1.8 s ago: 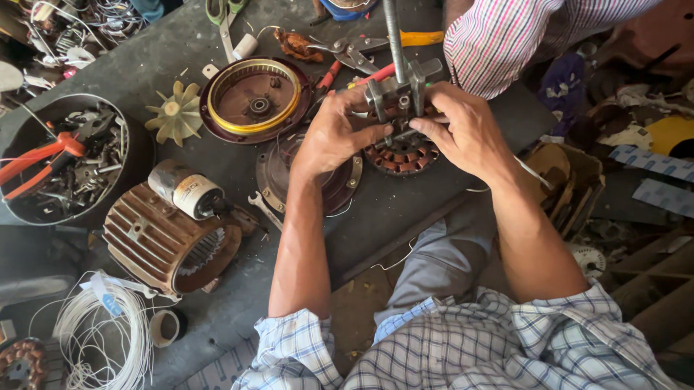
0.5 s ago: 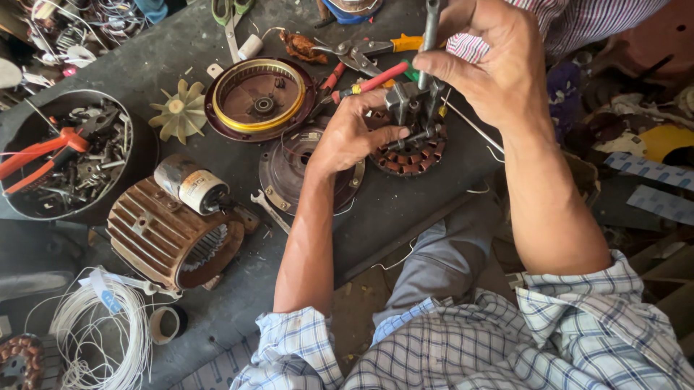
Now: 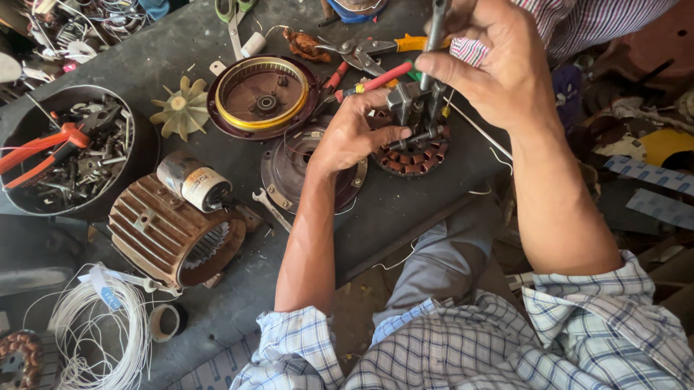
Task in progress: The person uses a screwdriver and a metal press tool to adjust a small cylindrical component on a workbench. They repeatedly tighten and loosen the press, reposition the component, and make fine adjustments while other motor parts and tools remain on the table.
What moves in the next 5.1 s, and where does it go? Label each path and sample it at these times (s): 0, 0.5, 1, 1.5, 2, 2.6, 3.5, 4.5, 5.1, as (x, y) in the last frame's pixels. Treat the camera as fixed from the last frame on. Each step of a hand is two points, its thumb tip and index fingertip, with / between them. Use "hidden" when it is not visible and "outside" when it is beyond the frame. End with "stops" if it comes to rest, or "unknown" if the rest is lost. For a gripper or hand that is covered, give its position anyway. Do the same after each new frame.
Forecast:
left hand: (410, 138)/(414, 106) (409, 135)/(413, 108) (409, 135)/(410, 111) (413, 135)/(415, 108) (414, 137)/(417, 108) (414, 138)/(421, 108) (414, 137)/(422, 105) (418, 137)/(423, 108) (441, 125)/(426, 58)
right hand: (416, 57)/(429, 23) (424, 60)/(420, 18) (430, 60)/(422, 38) (413, 61)/(429, 41) (417, 64)/(426, 39) (419, 70)/(431, 55) (420, 70)/(433, 43) (427, 76)/(439, 62) (414, 73)/(434, 54)

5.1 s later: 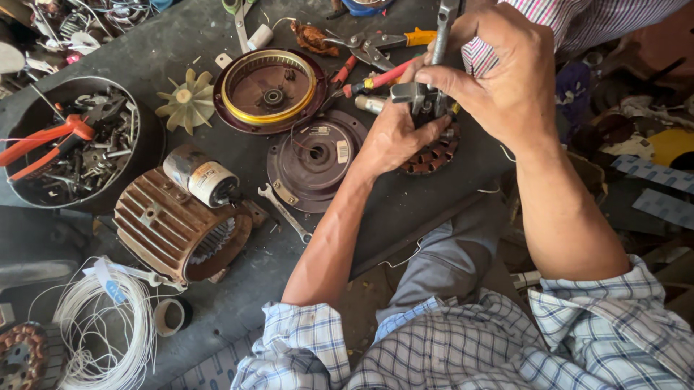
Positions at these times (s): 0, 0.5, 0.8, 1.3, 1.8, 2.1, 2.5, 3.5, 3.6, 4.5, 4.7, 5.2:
metal bearing puller press: (427, 91) (420, 80) (416, 76) (418, 75) (416, 75) (416, 77) (421, 78) (425, 80) (426, 77) (425, 78) (418, 78) (419, 78)
left hand: (445, 124)/(432, 58) (437, 118)/(415, 36) (437, 111)/(408, 35) (439, 109)/(407, 18) (434, 114)/(391, 26) (435, 113)/(396, 22) (436, 114)/(409, 23) (441, 113)/(445, 57) (437, 115)/(432, 44) (439, 113)/(446, 60) (436, 111)/(442, 61) (433, 116)/(441, 69)
right hand: (422, 71)/(443, 53) (448, 59)/(451, 40) (442, 137)/(456, 127) (442, 126)/(451, 118) (440, 119)/(451, 115) (437, 126)/(448, 120) (435, 131)/(448, 122) (435, 135)/(445, 119) (437, 132)/(444, 120) (433, 133)/(441, 116) stops

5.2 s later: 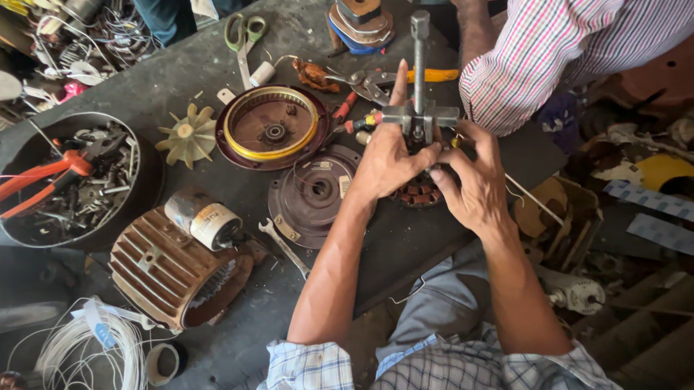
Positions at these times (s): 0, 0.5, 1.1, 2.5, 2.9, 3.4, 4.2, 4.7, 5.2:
left hand: (434, 151)/(441, 107) (436, 150)/(442, 119) (438, 152)/(439, 100) (438, 143)/(436, 101) (434, 148)/(428, 89) (432, 144)/(402, 68) (440, 152)/(389, 57) (438, 147)/(403, 58) (433, 149)/(410, 74)
right hand: (432, 169)/(440, 154) (430, 170)/(442, 149) (432, 160)/(441, 146) (433, 154)/(441, 143) (426, 161)/(435, 146) (445, 153)/(455, 139) (445, 144)/(448, 137) (445, 145)/(449, 136) (451, 140)/(452, 133)

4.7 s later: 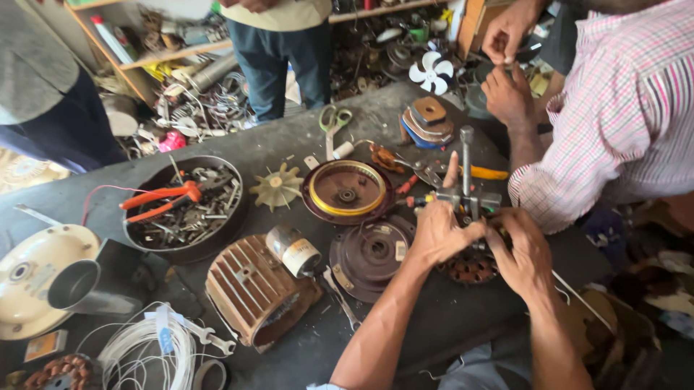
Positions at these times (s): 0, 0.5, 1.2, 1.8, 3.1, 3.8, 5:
left hand: (484, 228)/(463, 155) (480, 229)/(465, 167) (484, 231)/(460, 156) (482, 228)/(465, 163) (479, 229)/(465, 174) (478, 229)/(468, 183) (483, 236)/(438, 160)

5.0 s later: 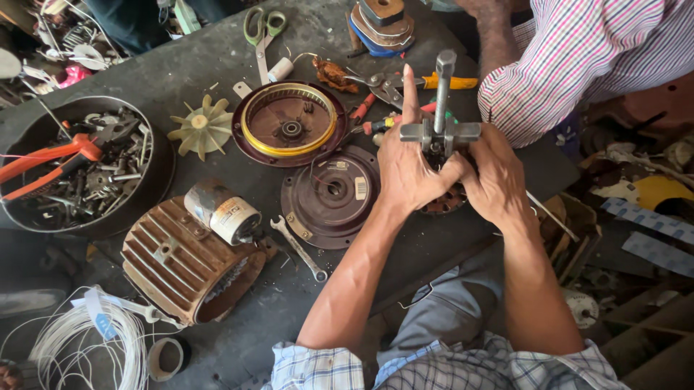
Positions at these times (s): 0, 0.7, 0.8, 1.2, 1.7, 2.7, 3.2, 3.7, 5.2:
left hand: (453, 160)/(396, 68) (455, 161)/(400, 70) (454, 155)/(396, 71) (452, 154)/(390, 70) (451, 154)/(389, 67) (453, 156)/(399, 66) (452, 154)/(401, 65) (455, 157)/(404, 67) (455, 155)/(440, 84)
right hand: (456, 154)/(459, 138) (457, 150)/(456, 140) (458, 143)/(459, 144) (454, 143)/(451, 136) (454, 149)/(452, 135) (425, 100)/(447, 63) (454, 97)/(444, 90) (432, 95)/(458, 77) (444, 51)/(435, 49)

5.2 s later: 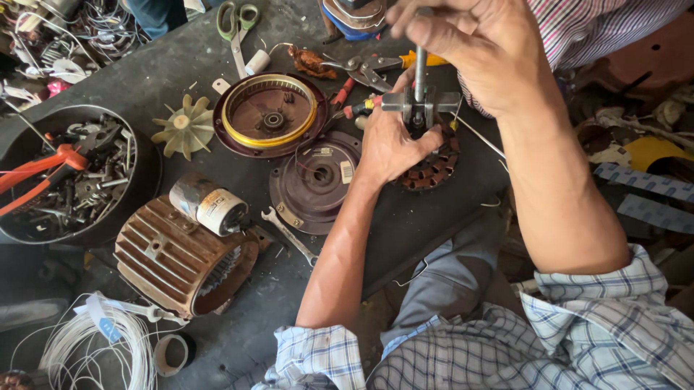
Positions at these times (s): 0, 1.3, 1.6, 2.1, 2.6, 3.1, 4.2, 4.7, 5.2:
metal bearing puller press: (420, 103) (424, 101) (423, 100) (413, 102) (416, 104) (426, 105) (435, 113) (476, 135) (469, 112)
copper-wound stator with bearing: (429, 166) (431, 166) (430, 165) (431, 165) (430, 167) (432, 168) (433, 174) (432, 169) (434, 183)
yellow-handled screwdriver: (453, 124) (453, 124) (453, 124) (459, 112) (495, 137) (553, 108) (400, 39) (425, 45) (452, 60)
left hand: (439, 130)/(416, 59) (440, 129)/(419, 59) (451, 128)/(417, 54) (440, 123)/(419, 54) (439, 126)/(419, 60) (444, 125)/(425, 68) (452, 124)/(437, 97) (469, 152)/(411, 62) (497, 159)/(453, 105)
right hand: (409, 22)/(401, 21) (416, 18)/(409, 15) (474, 28)/(460, 11) (474, 133)/(451, 118) (503, 130)/(495, 112) (510, 107)/(540, 81) (422, 61)/(466, 23) (444, 83)/(381, 62) (470, 49)/(413, 52)

